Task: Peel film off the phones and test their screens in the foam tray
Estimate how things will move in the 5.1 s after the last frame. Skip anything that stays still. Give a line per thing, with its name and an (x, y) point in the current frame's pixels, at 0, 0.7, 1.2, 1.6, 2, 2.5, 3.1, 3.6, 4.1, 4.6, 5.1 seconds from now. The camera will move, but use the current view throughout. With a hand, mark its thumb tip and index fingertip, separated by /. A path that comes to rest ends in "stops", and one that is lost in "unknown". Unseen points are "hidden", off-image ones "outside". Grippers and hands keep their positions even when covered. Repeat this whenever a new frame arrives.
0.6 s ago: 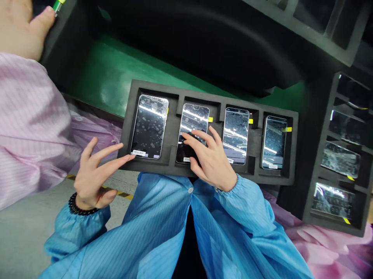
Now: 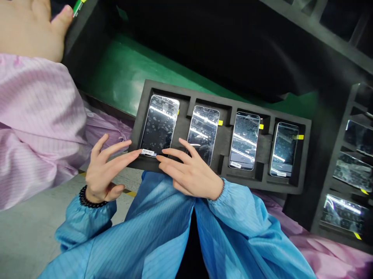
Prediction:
left hand: (124, 188)/(137, 154) (121, 192)/(139, 154) (152, 148)/(169, 109) (173, 124)/(186, 97) (172, 125)/(187, 99) (174, 125)/(185, 102) (157, 117)/(163, 95) (157, 116)/(161, 93) (156, 132)/(158, 108) (154, 155)/(157, 127) (151, 180)/(153, 151)
right hand: (171, 173)/(159, 168) (182, 174)/(170, 174) (232, 144)/(214, 135) (223, 127)/(207, 118) (216, 124)/(198, 116) (212, 124)/(194, 116) (230, 129)/(212, 120) (234, 130)/(219, 121) (231, 140)/(216, 131) (229, 157)/(212, 145) (225, 172)/(208, 163)

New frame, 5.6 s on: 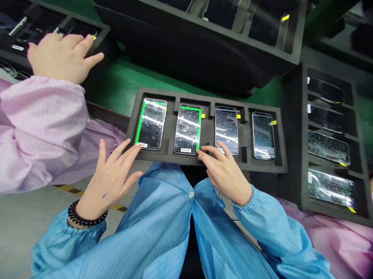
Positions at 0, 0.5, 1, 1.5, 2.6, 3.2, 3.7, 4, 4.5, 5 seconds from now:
left hand: (142, 174)/(142, 145) (140, 175)/(141, 146) (139, 175)/(140, 146) (146, 179)/(147, 147) (159, 181)/(165, 150) (158, 176)/(165, 148) (157, 169)/(166, 139) (158, 159)/(167, 132) (159, 140)/(168, 120) (160, 123)/(168, 108)
right hand: (210, 162)/(195, 159) (210, 165)/(196, 163) (210, 165)/(197, 162) (206, 165)/(190, 161) (184, 160)/(173, 160) (183, 156)/(175, 156) (187, 146)/(176, 146) (190, 139)/(176, 137) (193, 127)/(178, 125) (196, 116)/(181, 114)

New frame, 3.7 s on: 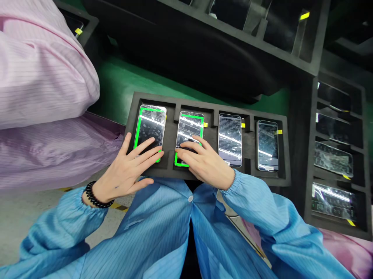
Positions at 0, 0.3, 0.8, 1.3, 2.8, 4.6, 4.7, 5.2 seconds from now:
left hand: (155, 185)/(165, 152) (156, 174)/(167, 144) (158, 152)/(167, 129) (159, 134)/(167, 116) (97, 173)/(112, 143) (119, 147)/(131, 118) (128, 146)/(135, 115) (114, 95)/(134, 85)
right hand: (187, 159)/(176, 158) (191, 151)/(176, 149) (194, 138)/(178, 135) (197, 125)/(182, 122) (160, 173)/(144, 170) (216, 127)/(206, 117) (214, 127)/(203, 119) (208, 135)/(195, 127)

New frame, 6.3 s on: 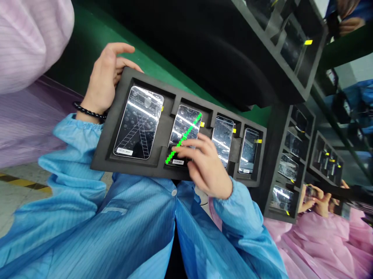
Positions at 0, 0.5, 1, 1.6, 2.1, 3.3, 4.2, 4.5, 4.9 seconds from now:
left hand: (104, 42)/(134, 51) (109, 42)/(134, 52) (108, 42)/(133, 52) (108, 44)/(130, 48) (111, 47)/(127, 43) (111, 44)/(129, 43) (114, 48)/(129, 41) stops
right hand: (191, 161)/(174, 155) (191, 122)/(178, 110) (194, 142)/(180, 126) (199, 171)/(184, 157) (201, 189)/(187, 177) (169, 126)/(150, 113) (125, 170)/(111, 163) (148, 128)/(125, 118) (148, 102)/(131, 92)

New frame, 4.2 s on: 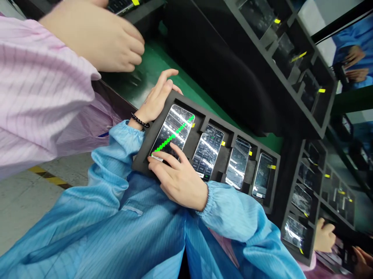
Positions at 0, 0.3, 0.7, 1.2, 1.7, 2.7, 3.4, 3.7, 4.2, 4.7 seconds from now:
left hand: (172, 80)/(179, 74) (172, 79)/(179, 74) (171, 81)/(180, 74) (171, 80)/(179, 73) (172, 79)/(180, 75) (179, 113)/(187, 89) (188, 147)/(198, 122) (154, 169)/(171, 145) (147, 188)/(155, 162) (149, 191)/(158, 162)
right hand: (159, 176)/(147, 167) (184, 143)/(168, 131) (184, 120)/(172, 110) (186, 140)/(171, 128) (186, 167)/(170, 155) (244, 172)/(231, 165) (234, 161)/(228, 147) (224, 187)/(214, 182) (205, 189)/(197, 184) (200, 191)/(191, 185)

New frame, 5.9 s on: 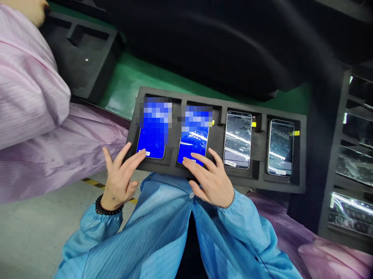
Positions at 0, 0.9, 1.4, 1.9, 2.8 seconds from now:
left hand: (138, 184)/(143, 154) (135, 185)/(137, 155) (131, 185)/(133, 157) (136, 184)/(136, 154) (135, 185)/(131, 160)

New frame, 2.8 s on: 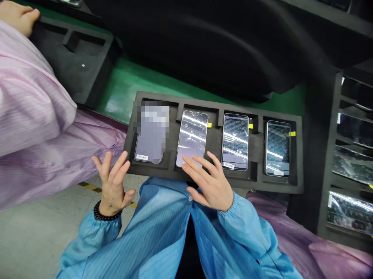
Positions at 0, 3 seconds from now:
clear screen film with yellow tab: (192, 139) (198, 126)
right hand: (188, 186)/(180, 166) (201, 126)/(203, 132)

